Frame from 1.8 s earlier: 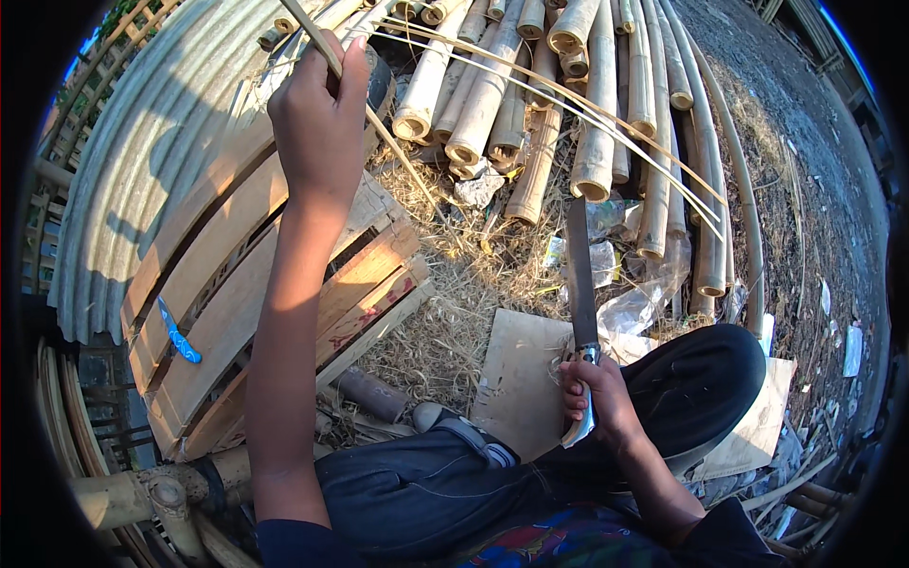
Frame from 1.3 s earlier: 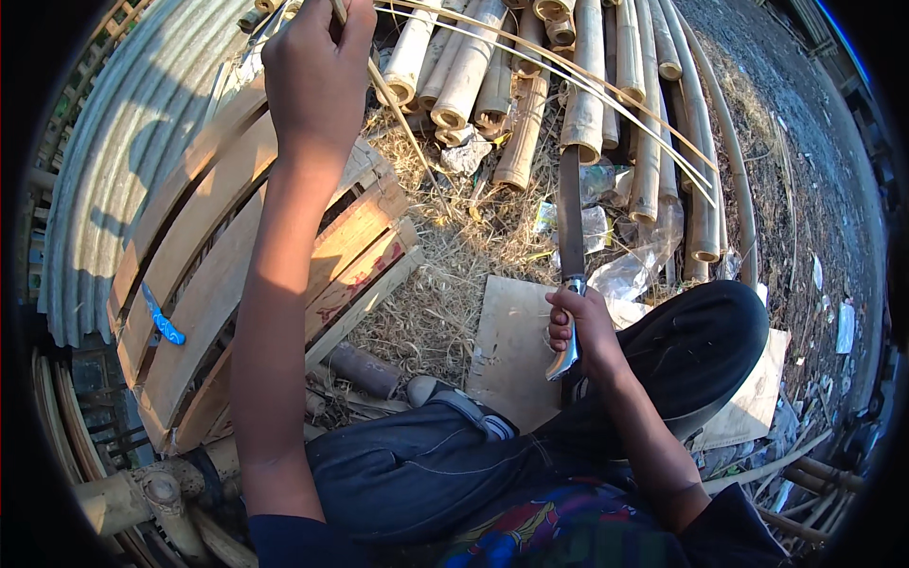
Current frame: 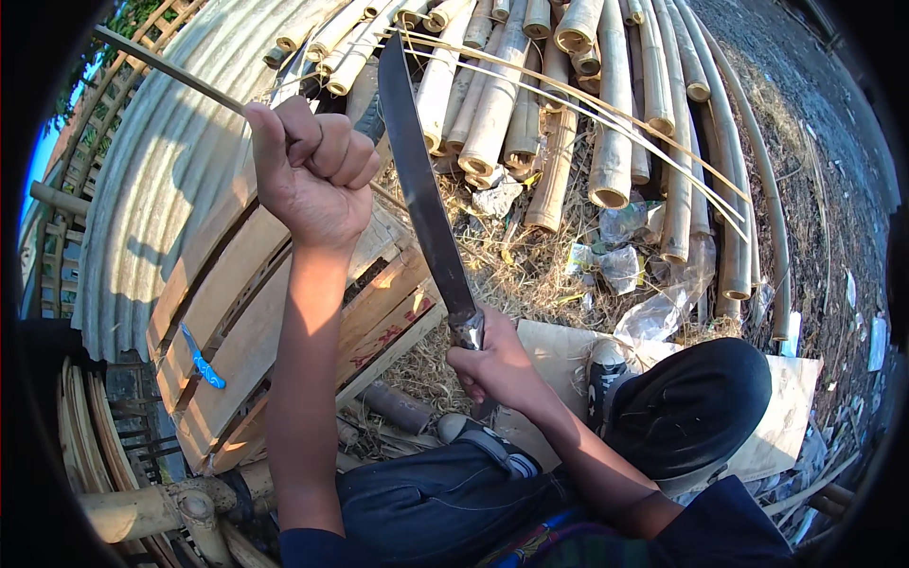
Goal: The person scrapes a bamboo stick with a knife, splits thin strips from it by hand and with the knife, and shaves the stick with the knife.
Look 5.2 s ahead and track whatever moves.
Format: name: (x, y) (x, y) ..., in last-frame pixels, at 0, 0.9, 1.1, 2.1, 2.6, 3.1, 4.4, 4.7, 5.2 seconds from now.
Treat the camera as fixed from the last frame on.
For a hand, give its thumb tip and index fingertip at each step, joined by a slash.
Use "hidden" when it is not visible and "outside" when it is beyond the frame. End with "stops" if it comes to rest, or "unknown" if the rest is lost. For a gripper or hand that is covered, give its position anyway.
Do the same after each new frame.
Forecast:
long thin bamboo stick: (241, 109) (252, 126) (269, 121) (237, 127) (276, 64) hidden (372, 165) (349, 146) (380, 143)
large knife with metal handle: (438, 241) (472, 263) (449, 230) (492, 215) (448, 222) (434, 206) (434, 226) (407, 230) (417, 235)
left hand: (236, 112)/(292, 164) (243, 135)/(315, 183) (259, 132)/(329, 182) (233, 123)/(286, 167) (264, 75)/(314, 128) unknown
right hand: (450, 358)/(457, 343) (472, 346)/(478, 339) (444, 350)/(456, 342) (495, 271)/(507, 266) (459, 323)/(470, 324) (441, 321)/(452, 322) (439, 332)/(444, 321) (428, 342)/(432, 333) (448, 349)/(453, 333)

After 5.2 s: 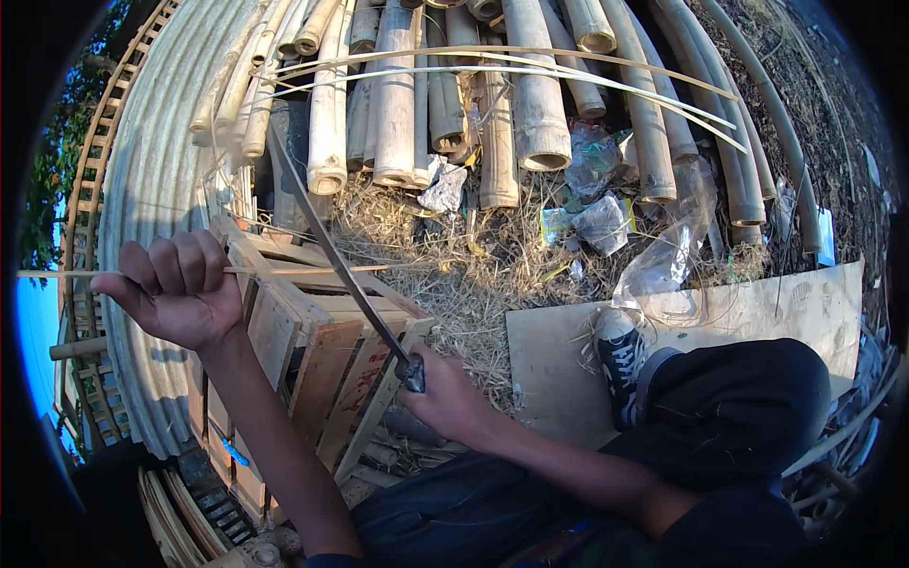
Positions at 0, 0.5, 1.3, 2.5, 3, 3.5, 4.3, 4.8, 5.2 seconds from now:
long thin bamboo stick: (230, 270) (193, 236) (111, 276) (133, 300) (131, 274) (238, 299) (121, 189) (152, 187) (208, 285)
large knife with metal handle: (352, 284) (448, 280) (338, 272) (371, 283) (433, 275) (465, 277) (465, 260) (449, 261) (409, 266)
left hand: (96, 278)/(151, 291) (106, 223)/(142, 225) (113, 285)/(165, 288) (115, 308)/(161, 321) (116, 291)/(175, 301) (110, 249)/(170, 252) (123, 200)/(182, 207) (153, 179)/(194, 200) (119, 261)/(162, 280)
right hand: (414, 386)/(422, 365) (468, 354)/(480, 345) (387, 382)/(389, 370) (406, 379)/(409, 374) (443, 357)/(450, 358) (487, 344)/(495, 339) (490, 328)/(496, 331) (469, 336)/(479, 333) (448, 350)/(458, 344)

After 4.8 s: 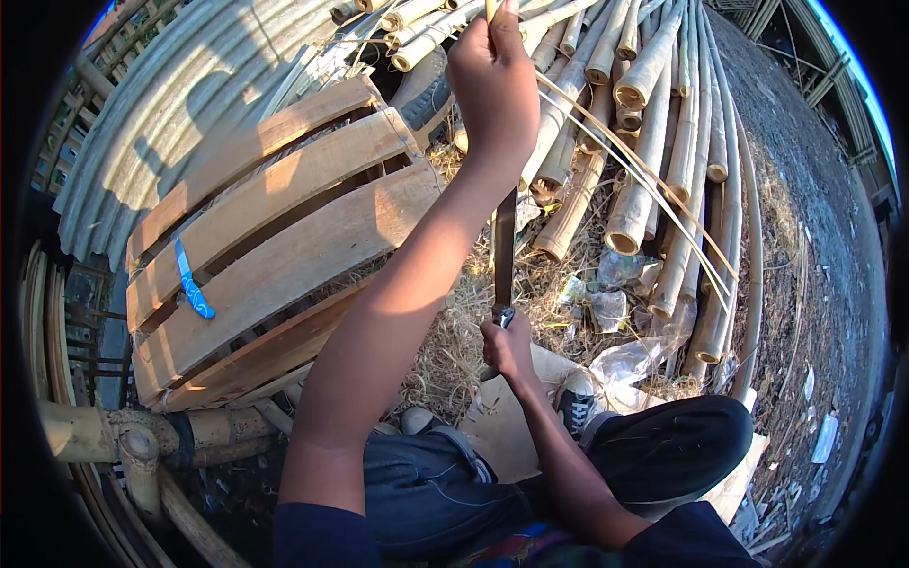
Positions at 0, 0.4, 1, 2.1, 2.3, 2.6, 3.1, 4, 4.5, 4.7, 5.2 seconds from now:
long thin bamboo stick: (491, 11) (457, 114) (437, 112) (435, 106) (434, 1) outside (353, 75) (364, 94) (426, 69) (401, 82) (381, 23)
large knife with metal handle: (504, 263) (467, 246) (470, 289) (478, 303) (487, 307) (493, 308) (501, 323) stops
left hand: (501, 11)/(504, 59) outside/(428, 62) outside/(404, 48) outside/(394, 46) (435, 3)/(446, 52) outside outside outside outside outside (378, 64)/(398, 0)
right hand: (485, 329)/(497, 330) (462, 331)/(472, 330) (467, 346)/(471, 347) (471, 363)/(473, 364) (481, 364)/(488, 363) (489, 357)/(506, 353) (511, 312)/(501, 302) (488, 362)/(475, 353) (510, 337)/(502, 342) (502, 320)/(494, 317) (591, 196)/(585, 195)

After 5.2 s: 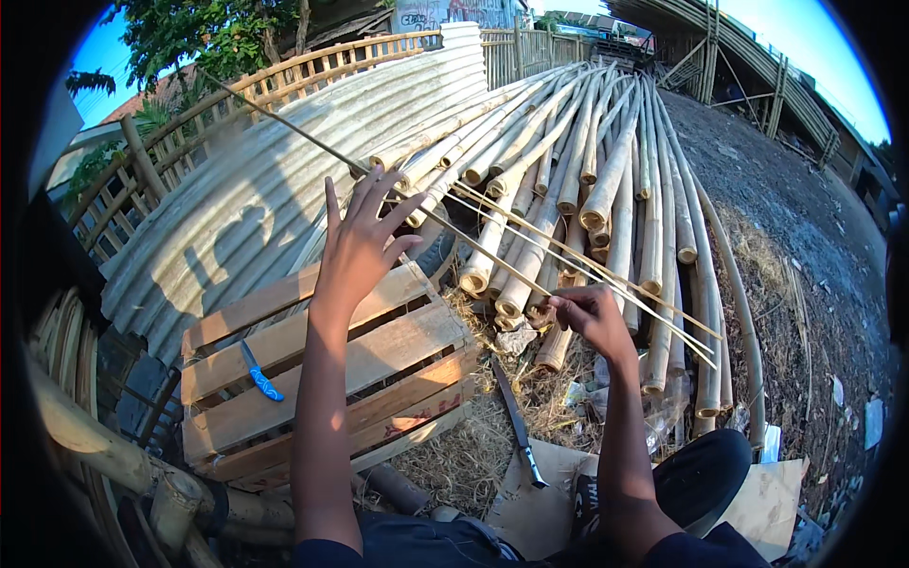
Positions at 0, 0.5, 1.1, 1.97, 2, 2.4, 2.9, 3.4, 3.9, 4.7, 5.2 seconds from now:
long thin bamboo stick: (405, 197) (539, 141) (579, 111) (534, 123) (531, 113) (388, 274) (400, 372) (440, 385) (449, 382) (445, 302) (435, 370)
large knife with metal handle: (516, 422) (516, 422) (499, 414) (529, 358) (530, 354) (537, 331) (536, 137) (422, 394) (427, 344) (472, 261) (454, 310)
left hand: (408, 231)/(418, 189) (417, 209)/(417, 203) (480, 170)/(468, 185) (480, 152)/(474, 164) (479, 146)/(473, 157) (416, 238)/(408, 231) (396, 396)/(394, 380) (435, 437)/(436, 422) (450, 434)/(450, 424) (447, 297)/(446, 285) (442, 409)/(438, 400)
right hand: (557, 304)/(554, 305) (658, 248)/(656, 255) (503, 451)/(511, 453) (516, 403)/(516, 415) (516, 402)/(515, 414) (524, 373)/(528, 378) (521, 174)/(516, 197) (512, 400)/(526, 381) (501, 371)/(530, 382) (531, 327)/(544, 344) (526, 348)/(539, 369)

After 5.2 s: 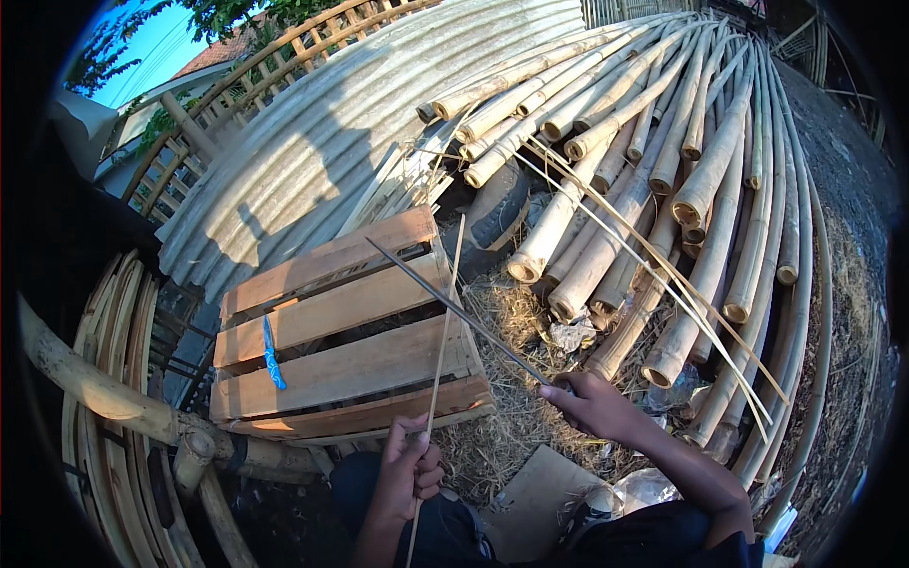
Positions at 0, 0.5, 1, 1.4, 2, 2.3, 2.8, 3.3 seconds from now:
long thin bamboo stick: (435, 390) (430, 417) (440, 434) stops
large knife with metal handle: (476, 324) (424, 388) (415, 440) (435, 392) (413, 417) (410, 433) (404, 429) (405, 445)
left hand: (429, 436)/(430, 422) (421, 467)/(423, 456) (427, 487)/(430, 476) (423, 495)/(426, 484) stops
right hand: (543, 391)/(560, 408) (490, 433)/(535, 435) (491, 460)/(539, 453) (503, 434)/(548, 437) (481, 459)/(530, 450) (480, 460)/(528, 449) (473, 466)/(523, 453) (474, 464)/(526, 453)

